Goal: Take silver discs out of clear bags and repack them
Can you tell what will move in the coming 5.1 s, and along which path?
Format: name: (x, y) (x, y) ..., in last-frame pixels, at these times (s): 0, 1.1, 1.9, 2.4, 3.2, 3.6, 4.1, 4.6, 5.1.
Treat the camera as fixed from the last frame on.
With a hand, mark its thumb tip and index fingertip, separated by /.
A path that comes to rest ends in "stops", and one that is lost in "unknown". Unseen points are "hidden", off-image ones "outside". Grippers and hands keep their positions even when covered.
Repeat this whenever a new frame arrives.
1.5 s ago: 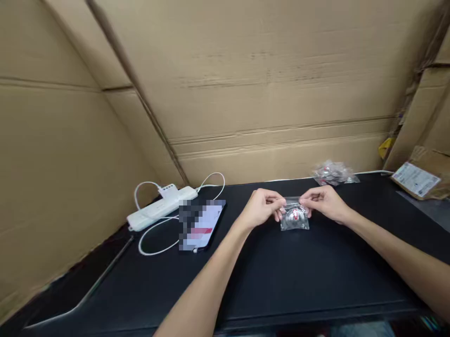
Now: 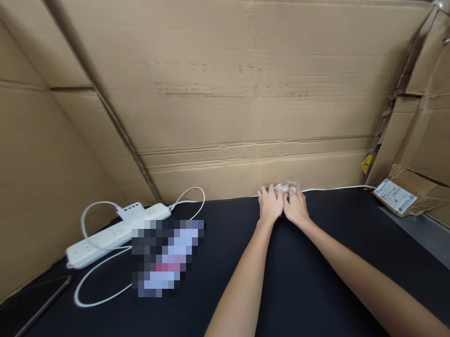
clear zip bag: hidden hidden (280, 196) (267, 218) (275, 228) (274, 225) (278, 218) (270, 214) (273, 216)
silver disc: hidden hidden hidden (263, 214) (272, 220) (271, 220) (275, 217) (269, 217) (276, 218)
left hand: (280, 189)/(275, 185) (274, 183)/(276, 182) (286, 205)/(287, 211) (274, 217)/(274, 218) (285, 227)/(283, 226) (280, 224)/(281, 226) (279, 221)/(278, 224) (274, 215)/(274, 216) (272, 212)/(278, 216)
right hand: (285, 193)/(287, 190) (294, 196)/(293, 187) (304, 190)/(297, 187) (282, 229)/(271, 222) (285, 219)/(282, 218) (286, 215)/(285, 215) (292, 206)/(295, 209) (282, 223)/(280, 220) (283, 221)/(281, 221)

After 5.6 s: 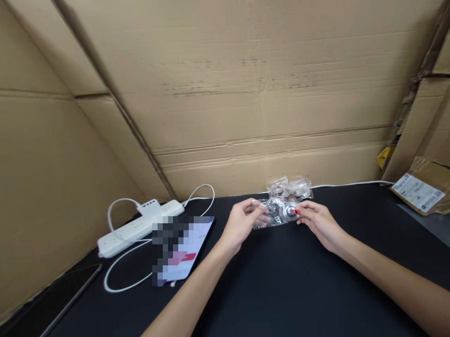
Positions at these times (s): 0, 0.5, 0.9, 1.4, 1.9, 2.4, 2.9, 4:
clear zip bag: (271, 213) (253, 220) (255, 219) (245, 226) (231, 236) stops
silver disc: (289, 211) (292, 212) (292, 214) (290, 217) (277, 223) (276, 217) (282, 220) (280, 229)
silver disc: (290, 210) (292, 211) (292, 213) (292, 213) (296, 210) (300, 219) hidden (298, 219)
left hand: (269, 206)/(266, 210) (238, 213)/(233, 214) (249, 223)/(248, 226) (261, 214)/(259, 218) (285, 220)/(281, 221) (281, 219)/(281, 218) (292, 229)/(292, 226) (279, 229)/(282, 220)
right hand: (296, 208)/(297, 210) (298, 205)/(300, 209) (297, 206)/(299, 210) (295, 207)/(296, 213) (297, 202)/(299, 209) (296, 222)/(293, 223) (290, 224)/(285, 227) (306, 204)/(302, 210)

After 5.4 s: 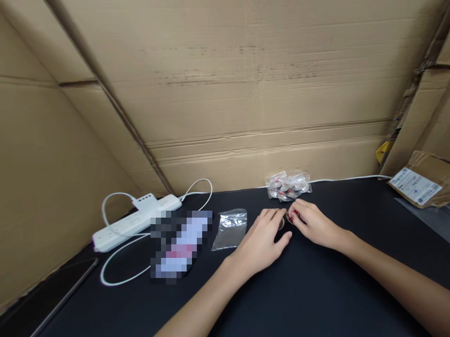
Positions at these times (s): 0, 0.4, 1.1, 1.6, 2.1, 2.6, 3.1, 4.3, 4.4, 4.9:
silver disc: (281, 223) (281, 223) (280, 223) (279, 224) (278, 225) (280, 226) (281, 226) (283, 213) stops
short red cord: (292, 214) (292, 212) (295, 206) (306, 207) (302, 213) (298, 218) (313, 200) (287, 215) (288, 215) (292, 214)
left hand: (290, 233)/(291, 214) (293, 236)/(294, 212) (293, 237)/(294, 223) (282, 228)/(285, 220) (283, 230)/(284, 219) (287, 232)/(285, 222) (286, 227)/(285, 218) (288, 214)/(295, 213) stops
right hand: (294, 214)/(292, 221) (291, 214)/(294, 220) (295, 202)/(293, 208) (292, 206)/(303, 216) (295, 212)/(296, 219) (295, 219)/(294, 222) (302, 200)/(307, 209) (290, 217)/(288, 217) (289, 218)/(286, 217) (293, 217)/(291, 218)

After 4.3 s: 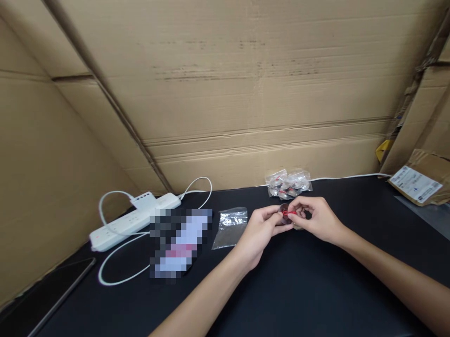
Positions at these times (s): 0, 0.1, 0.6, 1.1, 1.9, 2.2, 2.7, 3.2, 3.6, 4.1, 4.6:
left hand: (290, 212)/(297, 211) (290, 212)/(299, 210) (290, 209)/(299, 208) (297, 216)/(299, 209) (296, 219)/(295, 210) (294, 219)/(293, 207) (289, 213)/(288, 208) (286, 210)/(285, 208) (284, 212)/(282, 207) (277, 211)/(276, 209) (289, 217)/(286, 221)
right hand: (292, 216)/(289, 215) (291, 216)/(288, 215) (295, 215)/(292, 216) (295, 218)/(293, 220) (292, 218)/(291, 218) (289, 216)/(291, 215) (290, 215)/(286, 216) (286, 223)/(285, 207) (285, 223)/(283, 204) (285, 224)/(283, 204) (283, 229)/(277, 210)

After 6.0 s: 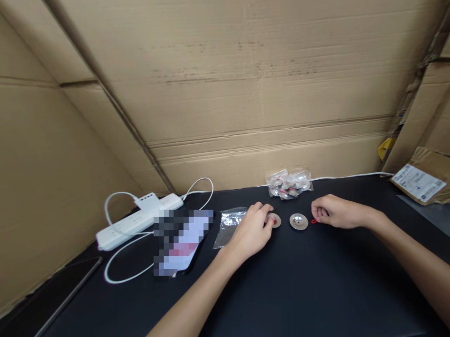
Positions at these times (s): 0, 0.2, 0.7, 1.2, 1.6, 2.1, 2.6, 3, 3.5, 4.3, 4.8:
silver disc: (298, 222) (298, 222) (298, 222) (290, 228) (288, 219) (281, 210) (285, 205) (286, 204) (286, 207) (288, 207) (290, 210)
short red cord: (314, 221) (310, 215) (297, 216) (290, 216) (296, 203) (288, 203) (293, 209) (295, 207) (297, 207) (295, 209) (290, 213)
left hand: (272, 216)/(276, 213) (268, 213)/(274, 211) (283, 221)/(284, 220) (291, 225)/(288, 226) (287, 217)/(287, 224) (283, 207)/(286, 211) (290, 210)/(293, 208) (292, 209)/(297, 209) (293, 210)/(297, 210) (292, 212)/(289, 210) (288, 214)/(292, 211)
right hand: (320, 219)/(319, 222) (313, 214)/(311, 216) (298, 217)/(295, 224) (293, 220)/(291, 222) (295, 206)/(292, 209) (291, 206)/(283, 202) (292, 210)/(286, 211) (294, 208)/(288, 211) (293, 208)/(288, 212) (290, 210)/(290, 215) (289, 210)/(294, 214)

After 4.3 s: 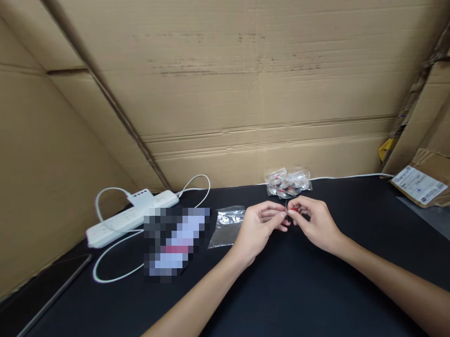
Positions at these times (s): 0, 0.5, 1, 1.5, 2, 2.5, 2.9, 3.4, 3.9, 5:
short red cord: (293, 210) (288, 214) hidden hidden hidden hidden (285, 212) (285, 215) (285, 212) (286, 211)
left hand: (290, 213)/(288, 211) (286, 215)/(291, 212) (284, 216)/(288, 215) (287, 218)/(290, 215) (288, 217)/(288, 214) (288, 221)/(293, 217) (285, 216)/(291, 213) (285, 215)/(284, 215) (282, 213)/(275, 211) (287, 211)/(284, 210)
right hand: (288, 211)/(288, 215) (288, 211)/(292, 215) (286, 217)/(287, 215) (285, 216)/(288, 222) (284, 218)/(288, 220) (284, 220)/(290, 223) (285, 216)/(291, 221) (283, 216)/(286, 220) (283, 220)/(280, 201) (289, 212)/(284, 210)

